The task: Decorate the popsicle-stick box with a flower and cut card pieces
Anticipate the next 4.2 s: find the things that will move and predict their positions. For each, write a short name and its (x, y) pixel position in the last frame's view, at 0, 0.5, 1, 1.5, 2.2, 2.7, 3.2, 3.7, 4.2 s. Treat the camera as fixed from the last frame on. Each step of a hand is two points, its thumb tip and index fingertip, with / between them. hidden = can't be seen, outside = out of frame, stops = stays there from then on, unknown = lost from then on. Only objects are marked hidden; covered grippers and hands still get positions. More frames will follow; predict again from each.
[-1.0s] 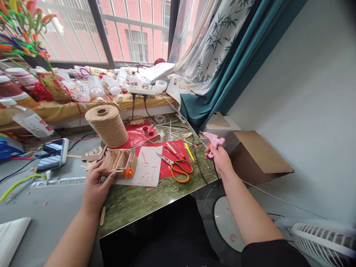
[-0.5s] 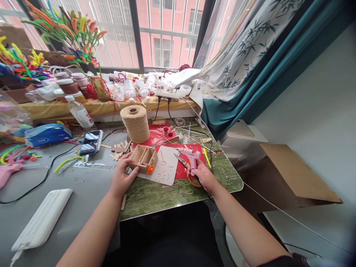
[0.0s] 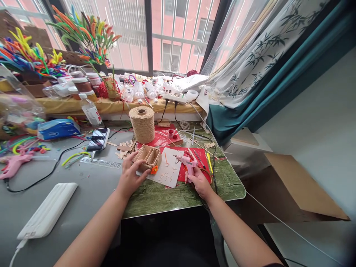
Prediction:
pink hot glue gun: (188, 164) (189, 170) (187, 173) (191, 170) (192, 171) (193, 170) (194, 171) (191, 174) (184, 182)
left hand: (148, 170)/(146, 162) (143, 165)/(140, 161) (137, 164)/(134, 163) (139, 163)/(134, 159) (166, 178)/(165, 179) (170, 175)/(169, 179) (168, 173)/(167, 175) stops
right hand: (187, 175)/(187, 168) (185, 177)/(186, 173) (184, 180)/(183, 177) (188, 176)/(187, 173) (188, 178)/(186, 175) (190, 177)/(188, 174) (190, 177)/(188, 175) (186, 181)/(184, 175) (180, 189)/(177, 186)

